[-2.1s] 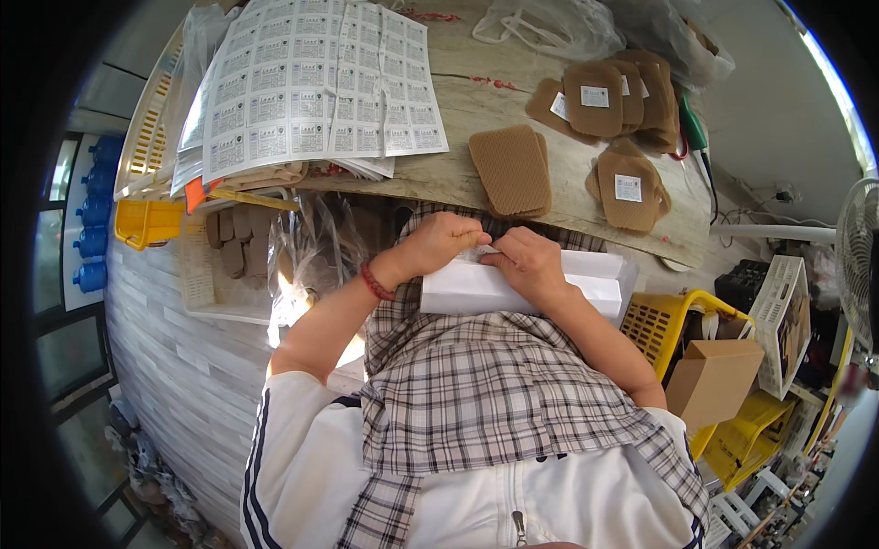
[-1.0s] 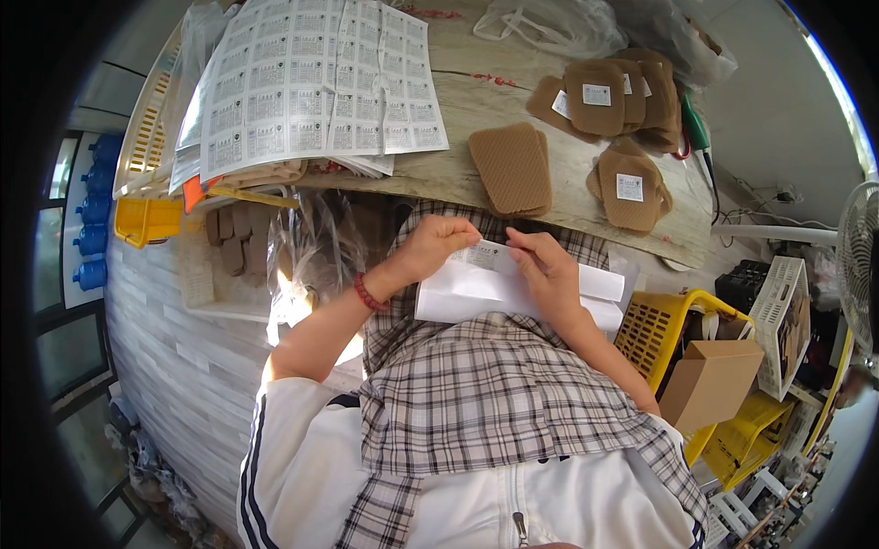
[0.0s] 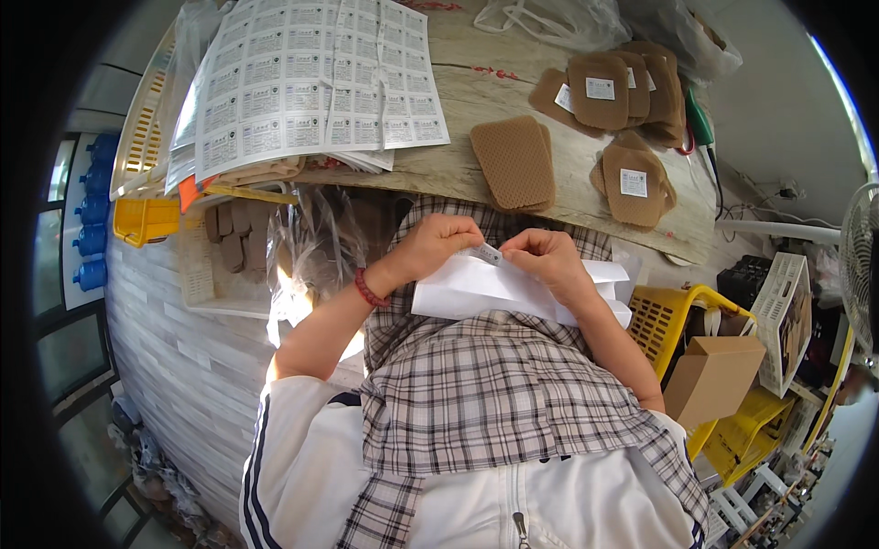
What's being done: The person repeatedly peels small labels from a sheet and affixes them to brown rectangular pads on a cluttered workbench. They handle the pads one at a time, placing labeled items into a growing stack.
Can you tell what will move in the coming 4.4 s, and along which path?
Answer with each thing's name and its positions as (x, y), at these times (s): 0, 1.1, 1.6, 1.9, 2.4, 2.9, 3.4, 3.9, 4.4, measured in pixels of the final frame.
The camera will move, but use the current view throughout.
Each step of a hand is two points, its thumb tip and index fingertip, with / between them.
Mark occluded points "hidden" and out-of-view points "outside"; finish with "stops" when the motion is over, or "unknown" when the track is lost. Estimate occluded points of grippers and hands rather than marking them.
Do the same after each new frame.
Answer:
white label backing sheet: (519, 287) (518, 281) (540, 266) stops
small white label: (489, 254) (482, 248) (542, 164) (522, 161) (518, 159) (516, 159) (517, 159) (517, 156) (594, 151)
brown rectangular pad: (511, 162) (511, 162) (511, 162) (511, 162) (511, 162) (511, 162) (513, 161) (511, 161) (588, 162)
left hand: (476, 241)/(475, 248) (459, 224)/(455, 233) (489, 217)/(486, 210) (499, 220)/(496, 210) (499, 219)/(496, 209) (499, 221)/(496, 214) (497, 216)/(497, 213) (496, 212)/(493, 211) (492, 213)/(487, 210)
right hand: (507, 253)/(502, 253) (502, 253)/(505, 249) (560, 156)/(562, 158) (538, 147)/(539, 146) (532, 145)/(535, 144) (528, 145)/(533, 145) (542, 140)/(544, 128) (536, 140)/(537, 137) (620, 146)/(624, 145)

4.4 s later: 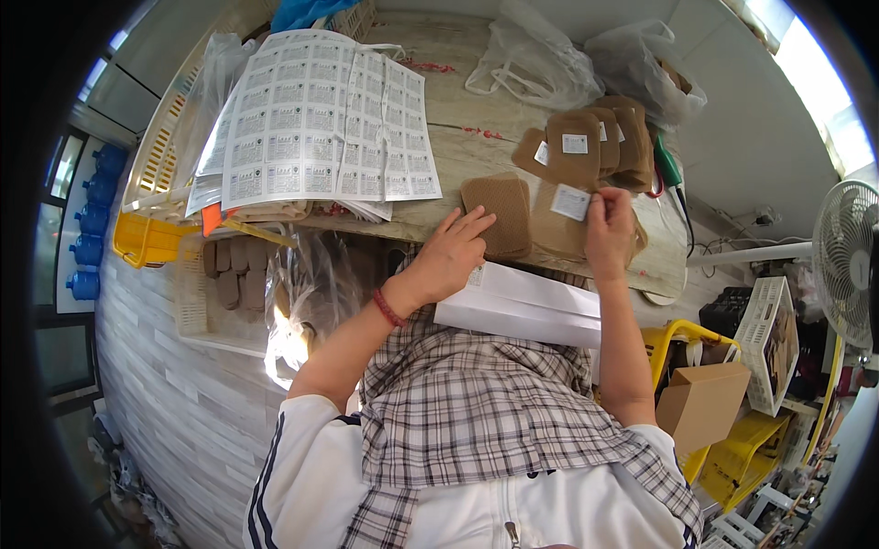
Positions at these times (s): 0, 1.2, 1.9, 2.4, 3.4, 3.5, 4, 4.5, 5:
white label backing sheet: (522, 305) (522, 305) (500, 319) (504, 321) (504, 317) (504, 317) (507, 318) (516, 313) (522, 309)
small white label: (570, 202) (609, 189) (607, 216) stops
brown rectangular pad: (564, 213) (604, 189) (606, 220) stops
small white label: (469, 291) (469, 291) (444, 291) (449, 294) (445, 293) (444, 294) (439, 295) (438, 305) (460, 284)
small brown oval piece: hidden (487, 261) (396, 240) stops
left hand: (479, 262)/(475, 259) (470, 287)/(465, 289) (434, 278)/(438, 277) (438, 276)/(445, 278) (434, 277)/(435, 281) (434, 278)/(435, 281) (431, 278)/(435, 283) (448, 294)/(447, 294) (451, 286)/(450, 285)
right hand: (593, 196)/(597, 195) (628, 189)/(630, 186) (469, 284)/(462, 276) (470, 291)/(468, 286) (467, 289)/(472, 282) (466, 290)/(472, 282) (460, 297)/(463, 291) (458, 306)/(457, 300) (461, 314)/(463, 306)

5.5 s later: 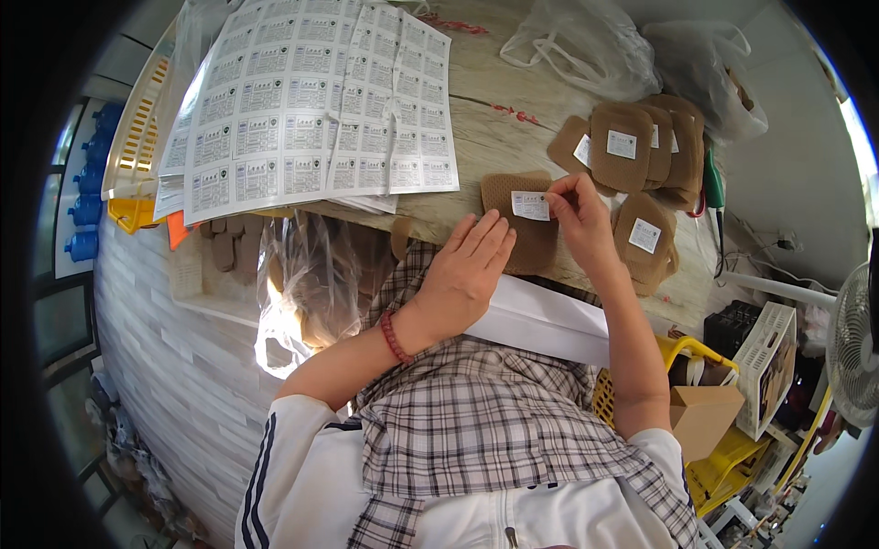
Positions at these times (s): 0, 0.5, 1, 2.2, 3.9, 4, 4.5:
white label backing sheet: (538, 318) (538, 318) (538, 318) (538, 318) (428, 333) (430, 343) (499, 365)
small white label: (530, 206) (524, 214) (522, 212) (520, 210) (631, 124) stops
brown rectangular pad: (519, 221) (519, 221) (519, 221) (520, 220) (628, 126) stops
left hand: (494, 265)/(509, 236) (497, 263)/(507, 235) (496, 263)/(508, 240) (497, 258)/(511, 239) (333, 365)/(332, 359) (331, 369)/(329, 362) (429, 333)/(438, 313)
right hand: (548, 198)/(555, 197) (541, 201)/(548, 200) (540, 202)/(547, 199) (538, 182)/(544, 176) (504, 363)/(540, 287) (491, 381)/(534, 302) (584, 374)/(570, 339)

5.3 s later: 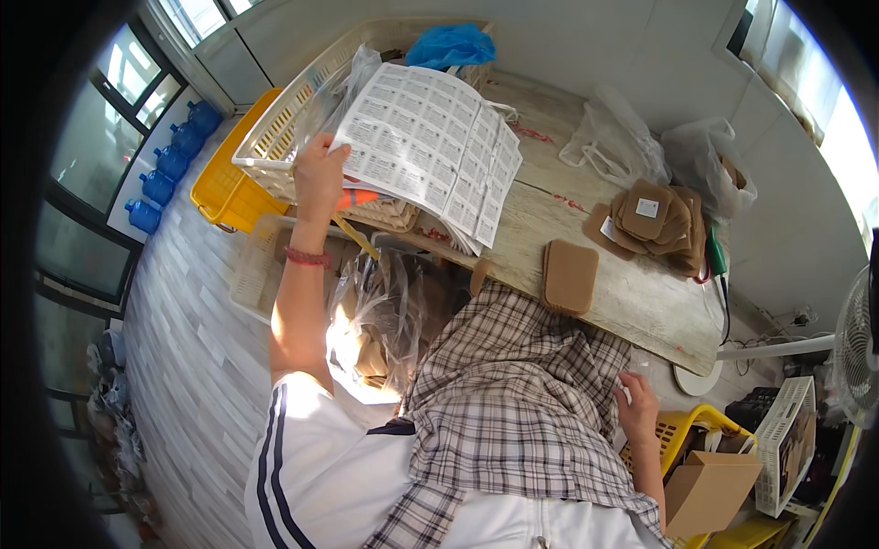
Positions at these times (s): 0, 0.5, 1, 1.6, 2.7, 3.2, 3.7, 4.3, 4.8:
printed label sheet: (405, 135) (347, 138) (354, 180) (477, 307) (535, 323) (550, 326) (535, 346) (544, 355) (548, 351)
left hand: (346, 147)/(343, 145) (236, 184)/(235, 176) (263, 251)/(262, 238) (332, 284)/(321, 238) (431, 272)/(439, 253) (450, 261)/(456, 255) (578, 365)/(607, 324) (591, 354)/(598, 346) (568, 356)/(578, 337)
right hand: (617, 392)/(624, 377) (514, 288)/(511, 277) (438, 119)/(445, 119) (565, 311)/(574, 299) (644, 344)/(655, 326) (661, 356)/(671, 354) (643, 364)/(654, 358) (619, 353)/(627, 344) (607, 351)/(608, 345)

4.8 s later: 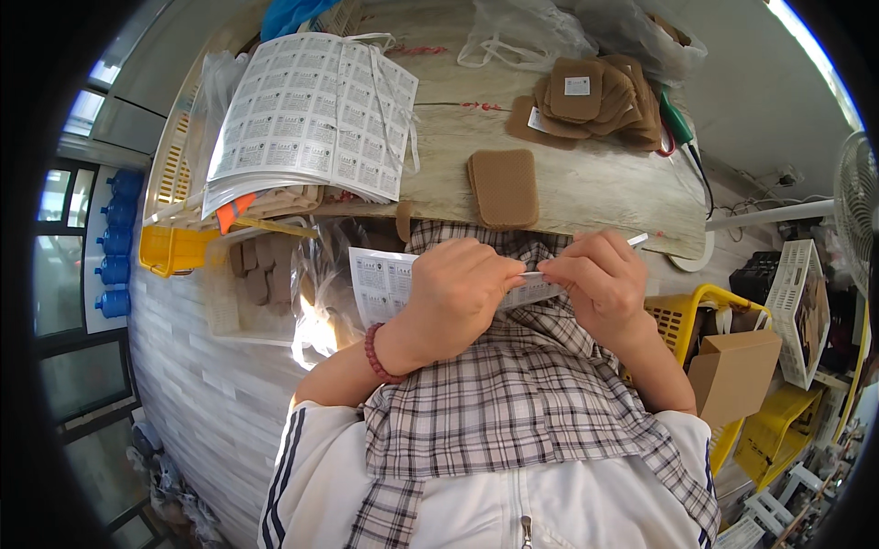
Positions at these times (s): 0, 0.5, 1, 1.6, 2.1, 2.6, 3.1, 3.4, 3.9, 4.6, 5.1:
printed label sheet: (494, 285) (494, 287) (472, 290) (456, 295) (448, 296) (460, 289) (463, 294) (462, 302) (457, 291) stops
small white label: hidden hidden hidden hidden hidden hidden (558, 272) (540, 266) (527, 241) stops
left hand: (514, 290)/(518, 266) (481, 281)/(481, 265) (449, 280)/(447, 271) (405, 277)/(406, 273) (376, 278)/(380, 269) (430, 267)/(429, 258) (358, 266)/(360, 267) (354, 273)/(360, 269) (501, 240)/(499, 237) (504, 238)/(501, 239) (483, 240)/(482, 246)
right hand: (561, 269)/(558, 265) (524, 268)/(522, 258) (492, 271)/(492, 259) (493, 265)/(496, 265) (492, 263)/(500, 262) (475, 264)/(479, 261) (569, 258)/(568, 248) (548, 251)/(548, 247) (545, 240)/(542, 223) (548, 248)/(540, 232) (542, 247)/(545, 236)

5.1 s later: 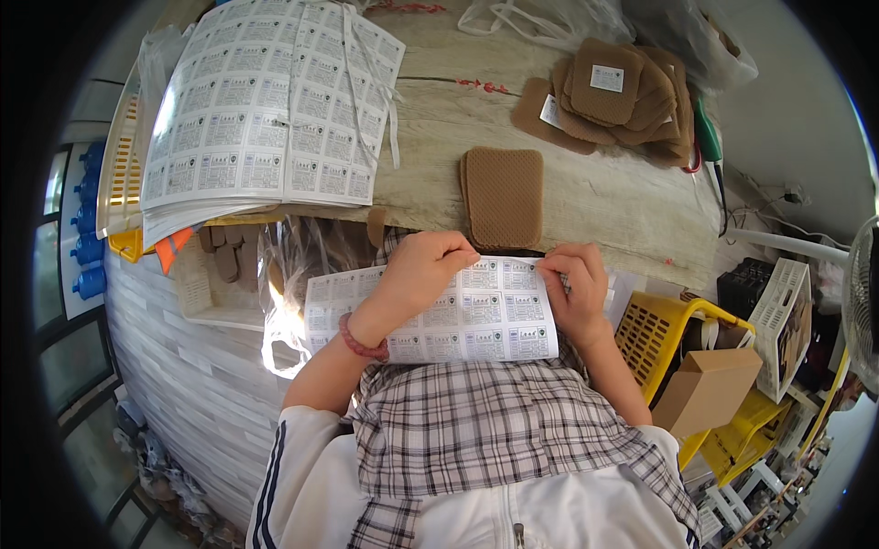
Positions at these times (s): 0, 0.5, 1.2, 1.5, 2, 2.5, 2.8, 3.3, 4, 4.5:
small white label: (521, 274) (546, 201) (515, 191) (513, 187) (509, 185) (511, 188) (501, 185) (511, 184) (633, 203) (633, 203)
brown rectangular pad: (504, 198) (504, 198) (504, 198) (504, 198) (504, 198) (504, 198) (504, 198) (509, 193) (628, 209) (628, 209)
left hand: (471, 258)/(469, 261) (482, 253)/(474, 249) (490, 248)/(484, 243) (487, 248)/(483, 245) (493, 248)/(486, 245) (487, 254)/(489, 251) (491, 252)/(488, 252) (492, 246)/(484, 247) (491, 238)/(484, 239) (485, 249)/(479, 251)
right hand: (540, 269)/(545, 261) (576, 200)/(575, 199) (535, 180)/(537, 182) (534, 179)/(537, 180) (534, 179)/(536, 180) (535, 182)/(537, 176) (514, 187)/(503, 178) (530, 164)/(533, 159) (526, 248)/(526, 232) (521, 264)/(516, 254)

